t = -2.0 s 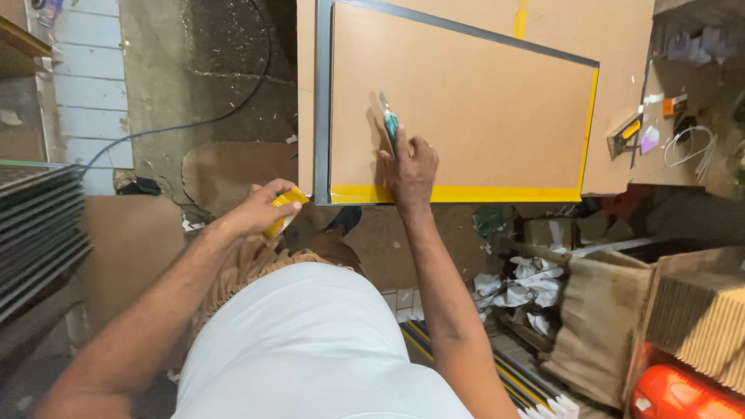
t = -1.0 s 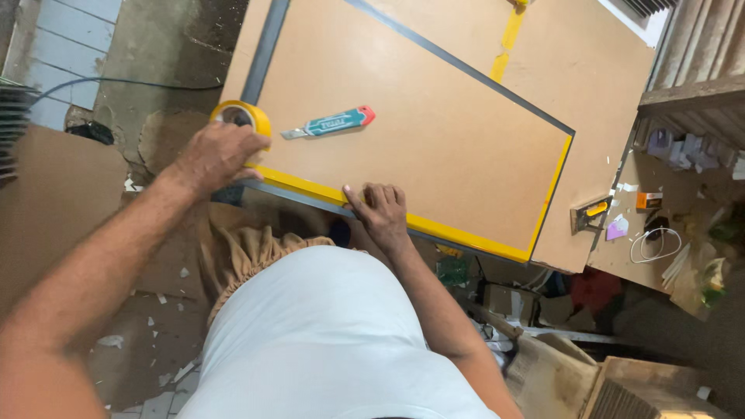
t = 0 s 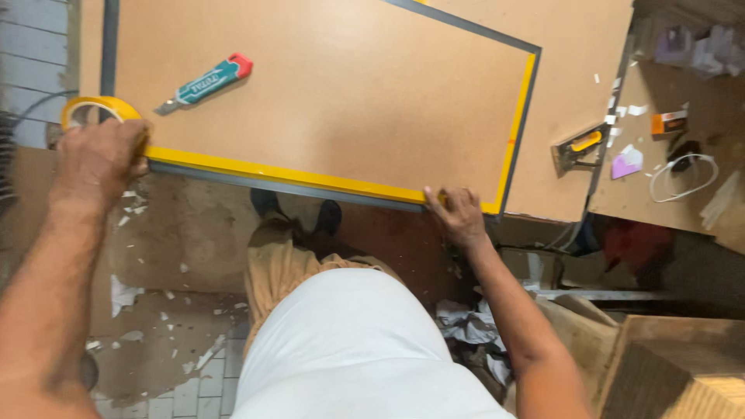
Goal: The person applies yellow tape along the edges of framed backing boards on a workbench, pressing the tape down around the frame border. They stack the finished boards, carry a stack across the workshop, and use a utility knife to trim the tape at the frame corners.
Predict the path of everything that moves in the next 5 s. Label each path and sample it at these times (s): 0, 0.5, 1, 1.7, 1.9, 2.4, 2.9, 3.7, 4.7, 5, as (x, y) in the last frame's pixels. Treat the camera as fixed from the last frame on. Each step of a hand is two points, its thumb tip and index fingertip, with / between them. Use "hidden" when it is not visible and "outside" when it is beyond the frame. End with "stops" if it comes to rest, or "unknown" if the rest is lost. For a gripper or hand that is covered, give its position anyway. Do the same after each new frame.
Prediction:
yellow tape roll: (100, 123) (107, 128) (107, 126) (63, 110) (41, 127) (46, 92) (92, 165) (87, 147) (73, 136) (78, 138)
teal and red utility knife: (209, 83) (209, 83) (209, 83) (209, 83) (198, 36) (197, 20) stops
left hand: (153, 157)/(144, 125) (157, 158)/(148, 116) (153, 157)/(145, 124) (125, 137)/(94, 93) (65, 125)/(36, 99) (61, 91)/(27, 64) (104, 145)/(99, 143) (98, 123)/(96, 127) (77, 114)/(78, 124) (83, 116)/(84, 128)
right hand: (428, 202)/(420, 185) (244, 181)/(236, 160) (521, 215)/(525, 200) (191, 119)/(163, 79) (170, 74)/(157, 19) (70, 87)/(68, 70) outside outside (21, 56)/outside (60, 62)/outside

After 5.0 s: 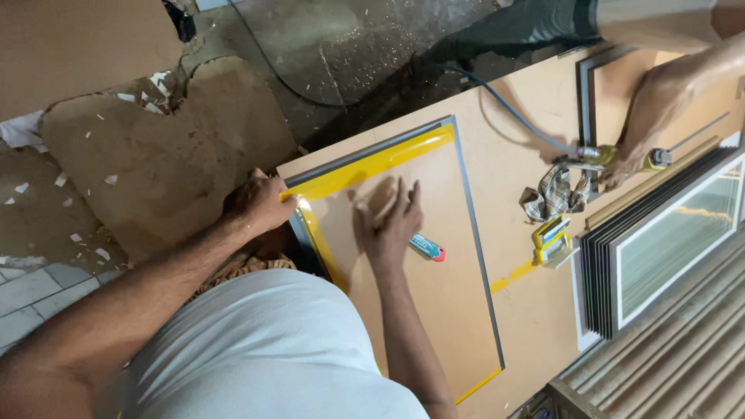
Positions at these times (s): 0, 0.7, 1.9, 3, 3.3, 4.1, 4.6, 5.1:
yellow tape roll: (279, 194) (275, 195) (258, 181) (265, 181) (302, 196) (440, 271) (440, 214) (442, 222)
teal and red utility knife: (424, 246) (311, 228) (381, 278) stops
left hand: (304, 198)/(287, 188) (301, 197)/(292, 184) (305, 185)/(287, 147) (294, 197)/(286, 158) (324, 209)/(317, 185) (443, 292)/(441, 270) (440, 225)/(436, 209) (439, 230)/(440, 216)
right hand: (349, 197)/(403, 169) (304, 239)/(317, 230) (310, 207)/(296, 184) (285, 221)/(289, 198) (354, 226)/(360, 208) (473, 379)/(472, 381) (490, 377)/(488, 379) (492, 376)/(490, 378)

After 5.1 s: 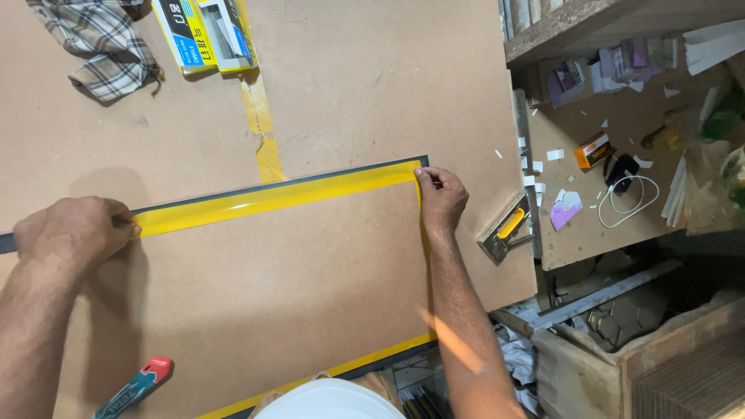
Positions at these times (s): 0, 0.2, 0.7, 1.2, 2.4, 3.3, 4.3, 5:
yellow tape roll: (126, 225) (125, 223) (124, 222) (77, 226) outside outside stops
teal and red utility knife: (132, 391) (132, 391) (132, 391) (132, 391) (132, 391) (132, 391) outside outside
left hand: (130, 237)/(117, 224) (133, 235)/(122, 226) (131, 230)/(128, 222) (140, 213)/(143, 208) outside outside outside outside
right hand: (419, 171)/(424, 172) (418, 172)/(445, 161) (278, 247)/(315, 191) (301, 220)/(353, 173) (271, 228)/(327, 171) (80, 260)/(152, 209) outside outside

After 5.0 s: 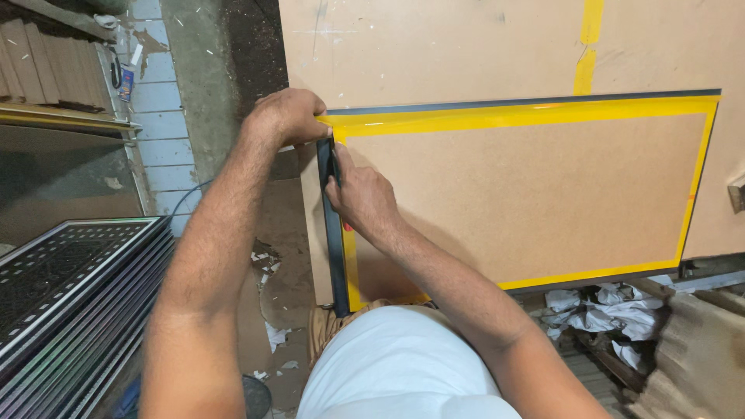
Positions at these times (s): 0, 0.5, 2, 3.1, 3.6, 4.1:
yellow tape roll: (314, 121) (320, 56) (303, 66) stops
teal and red utility knife: (336, 175) (405, 215) (421, 221) (421, 221) (641, 152) outside
left hand: (321, 133)/(317, 129) (346, 75)/(349, 66) (365, 135)/(362, 131) (376, 129)/(360, 100) unknown
right hand: (333, 182)/(343, 143) (394, 225)/(414, 198) (701, 90)/(708, 89) (728, 95)/(727, 99) outside outside

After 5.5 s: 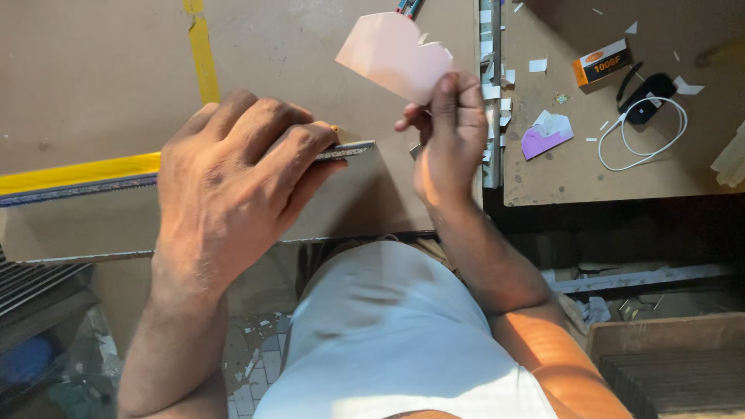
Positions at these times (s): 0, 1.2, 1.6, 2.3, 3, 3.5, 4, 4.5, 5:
dark-framed backing board: (128, 192) (100, 173) (127, 195) (183, 192) (182, 179) (182, 179) (182, 179) (118, 222) (94, 253)
metal staple gun with yellow handle: (417, 151) (417, 151) (417, 151) (417, 151) (443, 141) (401, 181) (392, 177) (397, 163) (401, 174)
paper corner protector: (393, 56) (352, 129) (351, 221) (375, 170) (379, 161) (379, 159) (375, 157) (352, 169) (345, 157)
left hand: (334, 162)/(312, 137) (328, 148)/(322, 119) (238, 239)/(205, 201) (287, 228)/(301, 200) (381, 184)/(374, 164) (382, 182)/(376, 163) (382, 177)/(374, 160) (215, 212)/(180, 201) (64, 375)/(74, 333)
right hand: (443, 84)/(433, 85) (344, 153)/(369, 122) (345, 243)/(366, 206) (386, 180)/(377, 171) (424, 180)/(430, 139) (402, 191)/(419, 187) (382, 184)/(408, 185) (388, 173)/(410, 143) (334, 204)/(321, 172)

